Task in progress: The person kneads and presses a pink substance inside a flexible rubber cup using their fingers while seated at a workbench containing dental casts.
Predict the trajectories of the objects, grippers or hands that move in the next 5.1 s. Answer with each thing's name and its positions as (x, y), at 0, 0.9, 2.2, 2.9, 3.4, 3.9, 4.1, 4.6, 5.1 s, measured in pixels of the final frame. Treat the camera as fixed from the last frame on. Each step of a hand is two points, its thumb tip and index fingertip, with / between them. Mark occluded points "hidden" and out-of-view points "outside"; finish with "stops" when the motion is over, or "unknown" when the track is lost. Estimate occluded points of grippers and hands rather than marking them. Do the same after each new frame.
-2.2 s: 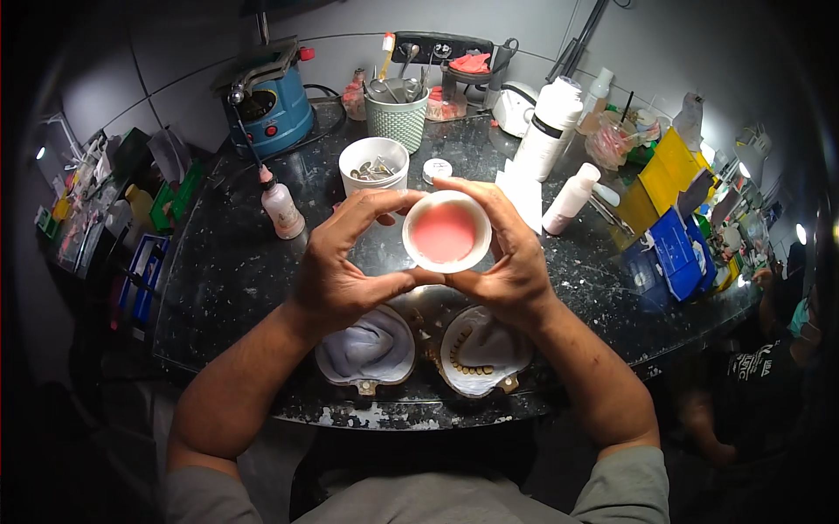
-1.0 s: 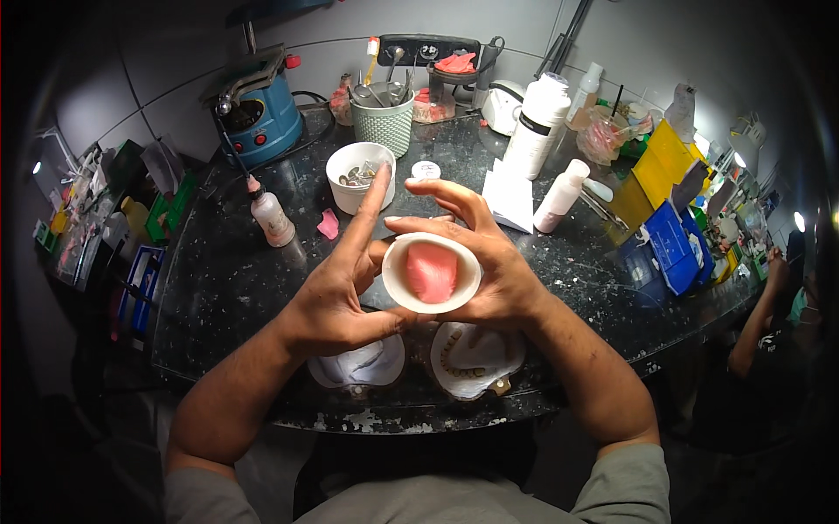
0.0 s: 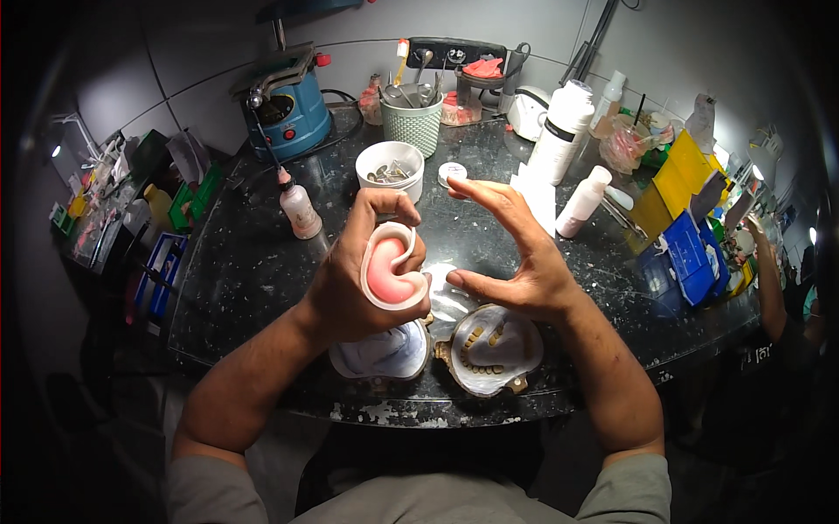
white flexible rubber mixing cup: (392, 267) (386, 212) (429, 269) (421, 262) (411, 266) (388, 240) (393, 245) (406, 255) (370, 238)
pink acrylic dough: (387, 270) (380, 211) (420, 268) (414, 260) (400, 266) (402, 224) (403, 233) (402, 260) (366, 235)
left hand: (424, 284)/(411, 209) (410, 244)/(400, 182) (425, 317)/(440, 211) (416, 307)/(431, 203) (433, 296)/(427, 242) (430, 267)/(412, 220) (434, 270)/(423, 211) (440, 285)/(430, 195) (418, 270)/(390, 241)
right hand: (455, 280)/(455, 178) (462, 264)/(469, 178) (462, 247)/(450, 241) (487, 217)/(485, 226) (490, 206)/(483, 219) (492, 207)/(486, 208) (492, 215)/(487, 193) (416, 320)/(401, 225) (453, 279)/(466, 177)

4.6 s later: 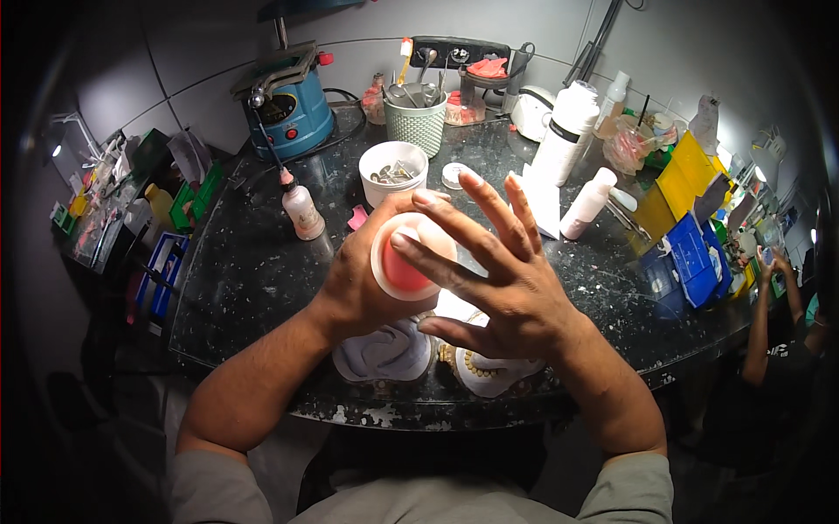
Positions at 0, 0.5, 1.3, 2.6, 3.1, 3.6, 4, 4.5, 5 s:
white flexible rubber mixing cup: (412, 257) (375, 240) (418, 257) (419, 248) (413, 256) (418, 259) (432, 234) (434, 249) (422, 241)
pink acrylic dough: (408, 262) (371, 236) (413, 265) (412, 252) (407, 257) (405, 263) (418, 237) (423, 248) (414, 240)
left hand: (445, 288)/(436, 197) (423, 272)/(395, 243) (453, 292)/(431, 208) (452, 288)/(436, 205) (442, 288)/(436, 235) (444, 289)/(448, 229) (445, 280)/(423, 187) (436, 283)/(443, 207) (429, 282)/(437, 207)
right hand: (422, 323)/(408, 228) (459, 282)/(474, 180) (428, 316)/(411, 238) (435, 310)/(416, 243) (457, 279)/(468, 189) (467, 270)/(471, 191) (482, 255)/(486, 174) (474, 241)/(482, 212) (511, 193)/(511, 207)

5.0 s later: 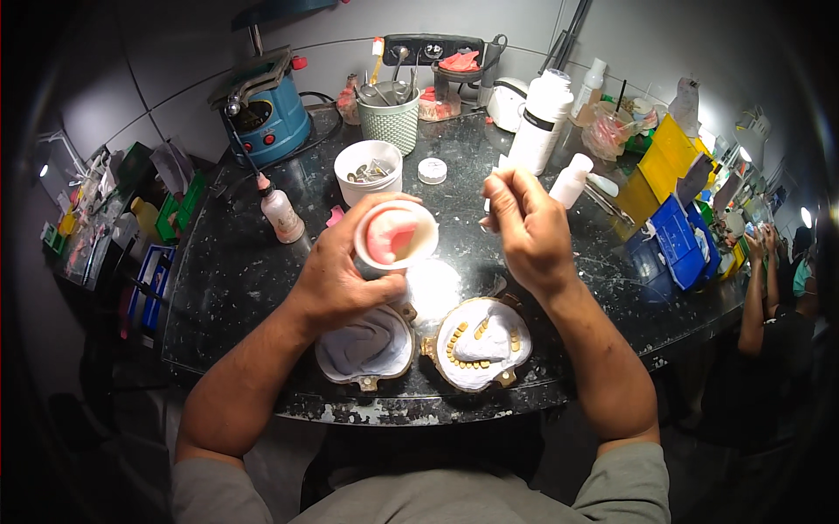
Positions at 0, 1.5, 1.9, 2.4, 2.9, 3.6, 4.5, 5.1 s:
white flexible rubber mixing cup: (396, 237) (372, 222) (385, 232) (390, 249) (387, 249) (393, 250) (369, 240) (385, 237)
pink acrylic dough: (388, 236) (385, 209) (382, 242) (387, 256) (383, 258) (380, 257) (364, 242) (382, 241)
left hand: (405, 277)/(409, 203) (375, 238)/(390, 188) (421, 268)/(410, 212) (420, 285)/(416, 225) (418, 284)/(408, 237) (418, 275)/(412, 238) (407, 269)/(394, 240) (417, 266)/(411, 217)
right hand: (482, 184)/(484, 198) (475, 194)/(472, 181) (418, 303)/(389, 218) (421, 311)/(386, 232) (427, 304)/(395, 220) (448, 292)/(428, 213) (467, 261)/(452, 173) (466, 258)/(441, 186)

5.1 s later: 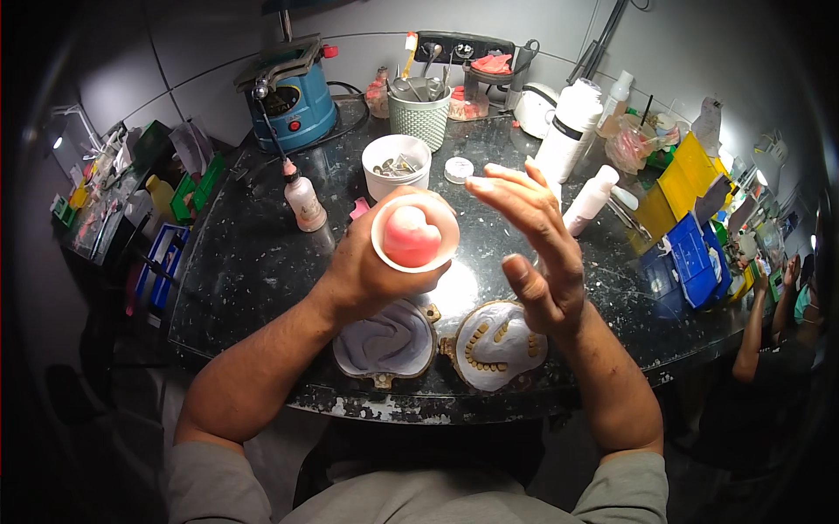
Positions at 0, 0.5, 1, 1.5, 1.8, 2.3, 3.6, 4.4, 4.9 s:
white flexible rubber mixing cup: (414, 233) (417, 234) (404, 241) (419, 237) (425, 233) (419, 231) (430, 230) (415, 242) (402, 215)
pink acrylic dough: (410, 237) (411, 239) (398, 246) (408, 244) (416, 237) (419, 235) (423, 235) (411, 248) (430, 201)
left hand: (444, 265)/(442, 215) (446, 267)/(444, 208) (436, 269)/(424, 246) (449, 269)/(446, 218) (455, 271)/(446, 204) (445, 266)/(441, 204) (455, 255)/(437, 195) (443, 266)/(422, 239) (439, 247)/(429, 196)
right hand: (499, 261)/(480, 186) (434, 304)/(412, 222) (494, 288)/(502, 164) (492, 279)/(492, 178) (431, 309)/(404, 243) (452, 271)/(440, 186) (410, 252)/(444, 138) (523, 187)/(469, 157) (544, 164)/(545, 199)

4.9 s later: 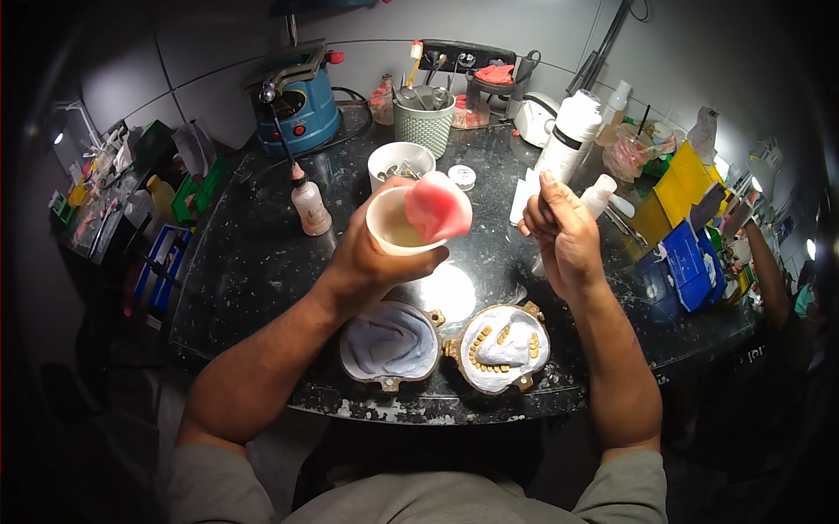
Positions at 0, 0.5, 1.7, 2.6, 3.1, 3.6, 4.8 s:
white flexible rubber mixing cup: (410, 221) (425, 245) (414, 230) (413, 228) (427, 245) (381, 225) (425, 234)
pink acrylic dough: (438, 208) (451, 231) (413, 237) (413, 230) (425, 250) (377, 215) (421, 241)
left hand: (446, 253)/(436, 203) (453, 275)/(446, 209) (456, 257)/(442, 192) (446, 256)/(442, 214) (458, 280)/(455, 225) (425, 251)/(393, 236) (460, 273)/(450, 211)
right hand: (547, 174)/(548, 208) (486, 229)/(481, 178) (417, 318)/(414, 172) (491, 276)/(510, 182) (455, 273)/(491, 152) (494, 229)/(504, 160) (450, 274)/(426, 206)

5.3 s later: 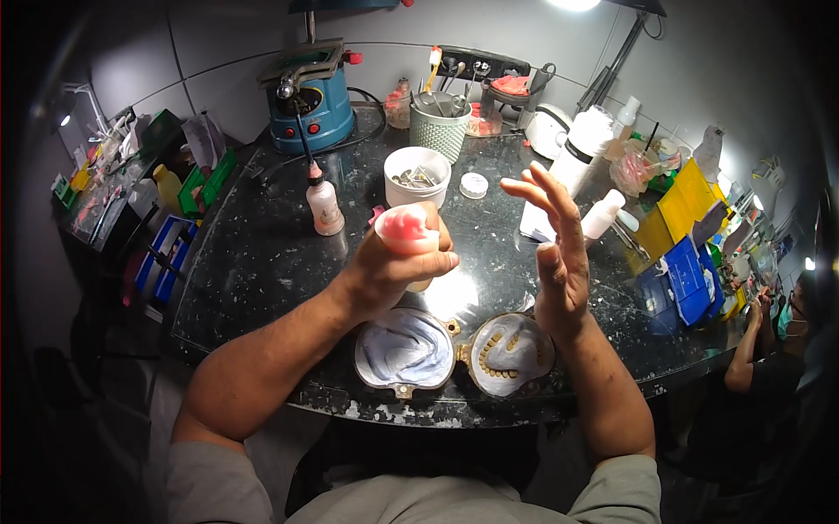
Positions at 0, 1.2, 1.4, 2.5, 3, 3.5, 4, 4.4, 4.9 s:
white flexible rubber mixing cup: (408, 236) (445, 240) (443, 240) (421, 218) (403, 218) (405, 220) (427, 235) (429, 236) (438, 248)
pink acrylic dough: (405, 223) (444, 246) (441, 245) (421, 218) (396, 221) (395, 223) (418, 238) (421, 237) (432, 254)
left hand: (452, 260)/(433, 244) (470, 270)/(460, 215) (468, 272)/(455, 220) (456, 242)/(436, 191) (443, 252)/(420, 222) (442, 245)/(425, 220) (453, 271)/(444, 218) (454, 271)/(445, 219) (457, 279)/(452, 228)
right hand: (544, 252)/(540, 163) (482, 279)/(480, 216) (540, 244)/(533, 247) (529, 205)/(534, 230) (511, 228)/(501, 221) (553, 196)/(547, 225) (524, 221)/(527, 225) (540, 198)/(540, 172) (465, 299)/(443, 244)

